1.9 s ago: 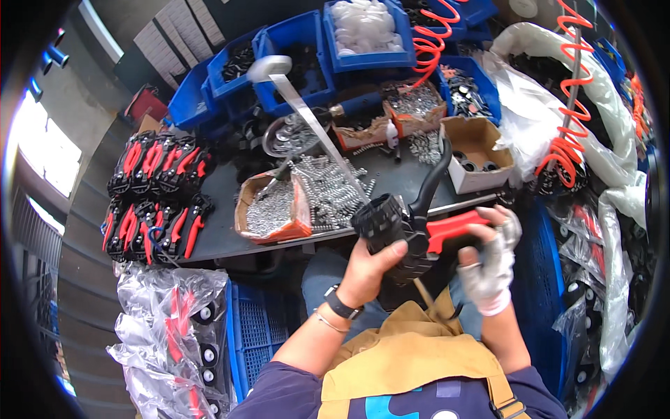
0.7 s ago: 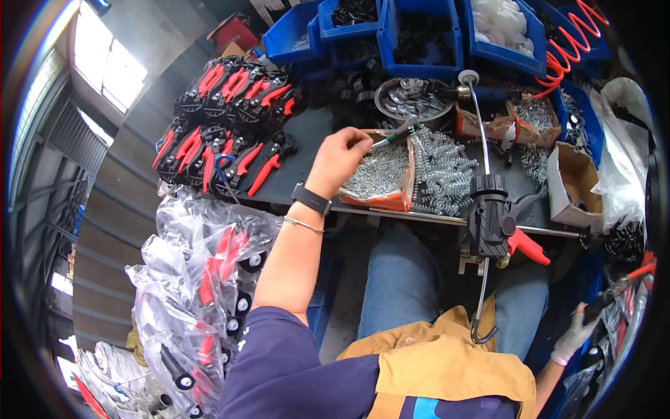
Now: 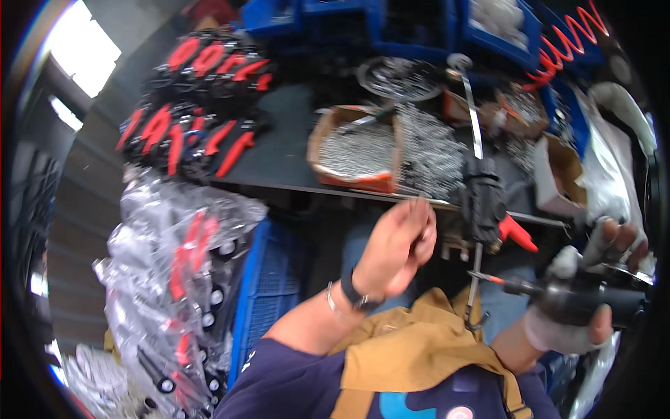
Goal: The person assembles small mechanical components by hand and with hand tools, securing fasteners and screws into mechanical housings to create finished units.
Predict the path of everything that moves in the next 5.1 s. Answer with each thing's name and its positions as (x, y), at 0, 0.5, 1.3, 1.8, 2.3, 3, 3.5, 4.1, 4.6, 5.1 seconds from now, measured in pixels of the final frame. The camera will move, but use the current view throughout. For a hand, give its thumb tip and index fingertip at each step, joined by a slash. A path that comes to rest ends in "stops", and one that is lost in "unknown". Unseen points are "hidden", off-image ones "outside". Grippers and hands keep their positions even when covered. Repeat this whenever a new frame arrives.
black pneumatic screwdriver: (581, 301) (559, 304) (561, 174) (586, 215) (575, 289) (578, 306) (591, 257) (572, 158) (597, 218) (597, 313)
left hand: (416, 194)/(424, 215) (436, 253)/(444, 273) (481, 220)/(471, 229) (432, 207)/(437, 200) (450, 240)/(461, 256) (457, 241)/(469, 265) (350, 216)/(369, 217) (467, 207)/(469, 201) (466, 224)/(474, 243) (482, 253)/(492, 270)
right hand: (594, 319)/(640, 234) (532, 340)/(601, 252) (532, 167)/(555, 120) (590, 228)/(611, 155) (571, 324)/(620, 237) (548, 339)/(610, 263) (584, 278)/(624, 206) (545, 153)/(553, 123) (609, 241)/(630, 183) (571, 355)/(634, 271)

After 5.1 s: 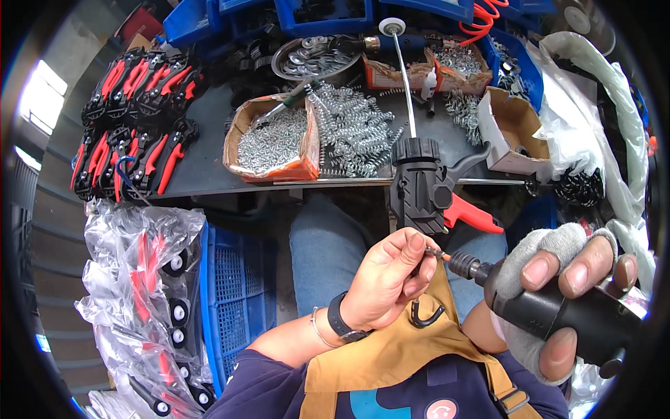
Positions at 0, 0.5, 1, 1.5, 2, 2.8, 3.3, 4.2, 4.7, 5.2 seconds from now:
black and red caulking gun handle with plunger rod: (421, 189) (421, 189) (421, 190) (407, 192) (407, 192) (571, 183) (561, 281) (517, 362) (531, 319) (549, 120)
black pneumatic screwdriver: (565, 312) (557, 285) (525, 261) (553, 231) (553, 209) hidden hidden hidden hidden (559, 213)
black barrel tube: hidden hidden hidden hidden hidden (399, 404) (376, 401) (520, 418) (566, 372) (523, 248)
left hand: (412, 234)/(431, 251) (328, 190)/(353, 200) (415, 185)/(400, 219) (272, 134)/(262, 145) (376, 203)/(350, 160) (536, 185)/(529, 126) (546, 271)/(574, 240) (497, 371)/(535, 373) (520, 350)/(555, 326) (566, 201)/(561, 137)
right hand: (527, 371)/(622, 254) (543, 329)/(600, 232) (457, 280)/(501, 201) (534, 221)/(552, 199) (540, 200)/(561, 214) outside/(371, 417) (394, 378)/(386, 373) (525, 410)/(527, 404) unknown

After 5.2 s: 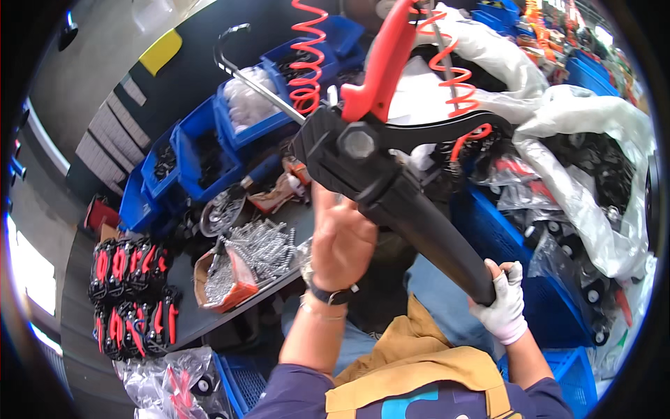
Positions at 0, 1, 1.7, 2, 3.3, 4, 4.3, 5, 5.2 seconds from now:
black and red caulking gun handle with plunger rod: (343, 152) (219, 249) (182, 291) (186, 297) (155, 277) (343, 285) (353, 289) (267, 121) (453, 18)
black barrel tube: (434, 239) (325, 272) (316, 283) (320, 305) (291, 300) (278, 362) (290, 361) (324, 250) (471, 167)
black ribbed end cap: hidden hidden (427, 251) (431, 280) (389, 311) hidden hidden (338, 349) (443, 252)
left hand: (329, 216)/(342, 162) (210, 289)/(209, 240) (182, 301)/(195, 275) (184, 308)/(198, 285) (163, 305)/(183, 248) (322, 331)/(314, 262) (332, 334)/(326, 262) (292, 146)/(270, 124) (382, 54)/(370, 32)
right hand: (476, 298)/(489, 261) (402, 223)/(403, 212) (424, 238)/(409, 228) (436, 308)/(428, 255) (382, 289)/(374, 307) (383, 315)/(359, 312) (399, 319)/(371, 307) (380, 284)/(381, 220) (432, 226)/(457, 186)

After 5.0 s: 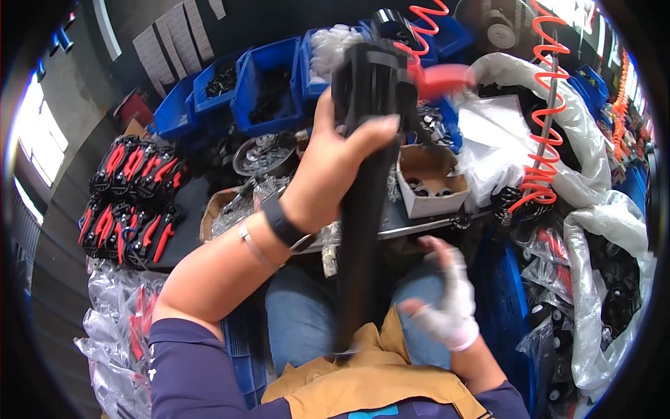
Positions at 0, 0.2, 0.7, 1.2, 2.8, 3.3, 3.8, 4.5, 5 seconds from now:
black and red caulking gun handle with plunger rod: (375, 89) (570, 83) (619, 321) (617, 315) (542, 143) (510, 175) (523, 68) (260, 68) (77, 298)
black barrel tube: (359, 241) (522, 218) (557, 286) (558, 287) (582, 317) (525, 311) (535, 294) (274, 253) (86, 370)
black ribbed end cap: (343, 354) (463, 295) (463, 315) (467, 316) outside outside (476, 407) (372, 344) (224, 400)
clear plastic bag: hidden hidden (495, 148) (495, 148) (477, 129) (536, 142) (507, 125) (266, 165) (79, 356)
left hand: (396, 128)/(371, 93) (526, 91)/(509, 58) (506, 107)/(496, 103) (473, 144)/(473, 139) (447, 101)/(470, 71) (488, 164)/(536, 132) (429, 147)/(416, 132) (282, 298)/(277, 249) (113, 362)/(98, 362)
right hand: (402, 300)/(436, 241) (468, 265)/(505, 238) (486, 315)/(499, 303) (490, 312)/(502, 302) (511, 409)/(503, 360) (506, 383)/(511, 331) (550, 328)/(496, 311) (302, 283)/(314, 242) (149, 380)/(131, 342)

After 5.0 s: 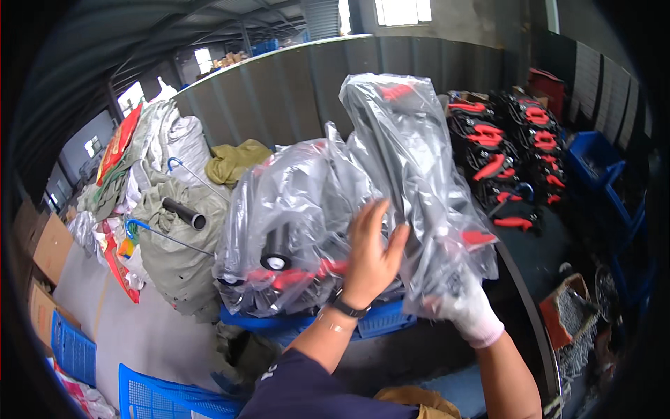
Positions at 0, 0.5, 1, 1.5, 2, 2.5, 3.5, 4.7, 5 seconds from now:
black and red caulking gun handle with plunger rod: (396, 120) (360, 158) (350, 163) (352, 164) (352, 164) hidden hidden hidden hidden
black barrel tube: (431, 230) (333, 199) (326, 203) (353, 218) (397, 228) hidden hidden hidden hidden
black ribbed end cap: (433, 389) (340, 254) (346, 256) (362, 268) (386, 284) hidden hidden hidden hidden
clear plastic bag: (414, 189) (339, 184) (337, 184) (350, 192) (406, 201) hidden hidden hidden hidden
black and red caulking gun handle: (521, 222) (521, 222) (521, 222) (521, 222) (521, 222) (528, 210) (568, 392) (599, 353) (598, 355)
left hand: (406, 230)/(385, 200) (295, 258)/(283, 241) (299, 266)/(285, 247) (315, 257)/(317, 251) (479, 259)/(485, 249) (520, 217)/(533, 199) (558, 406)/(573, 385) (600, 367)/(606, 336) (598, 369)/(604, 342)
right hand: (425, 304)/(442, 249) (341, 236)/(352, 221) (341, 241)/(354, 221) (372, 268)/(379, 252) (400, 358)/(398, 346) (515, 413)/(517, 408) (569, 406)/(568, 407) unknown

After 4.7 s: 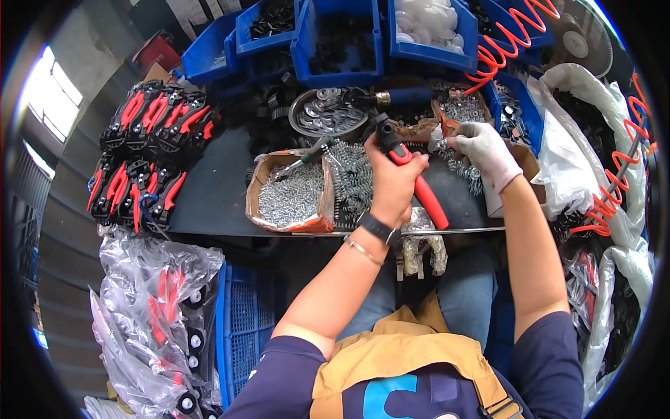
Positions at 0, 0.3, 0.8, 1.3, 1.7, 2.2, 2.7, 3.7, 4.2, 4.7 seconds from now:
black and red caulking gun handle: (400, 157) (405, 155) (403, 156) (405, 159) (403, 159) (410, 159) (410, 157) (413, 150) (426, 226) (432, 252)
small metal spring: (442, 145) (434, 154) (431, 161) (429, 162) (429, 166) (434, 169) (436, 169) (448, 163) (444, 229) hidden
left hand: (425, 157)/(388, 133) (429, 157)/(397, 135) (424, 162)/(393, 133) (426, 170)/(397, 134) (425, 168)/(396, 138) (430, 169)/(403, 133) (431, 167)/(402, 135) (430, 162)/(405, 131) (435, 232)/(420, 202) (446, 258)/(426, 221)
right hand: (449, 139)/(451, 144) (445, 153)/(443, 154) (440, 165)/(437, 164) (443, 164)/(447, 159) (436, 165)/(431, 167) (440, 162)/(436, 164) (444, 165)/(441, 162) (458, 174)/(453, 160) (448, 244)/(457, 229) (477, 256)/(466, 252)

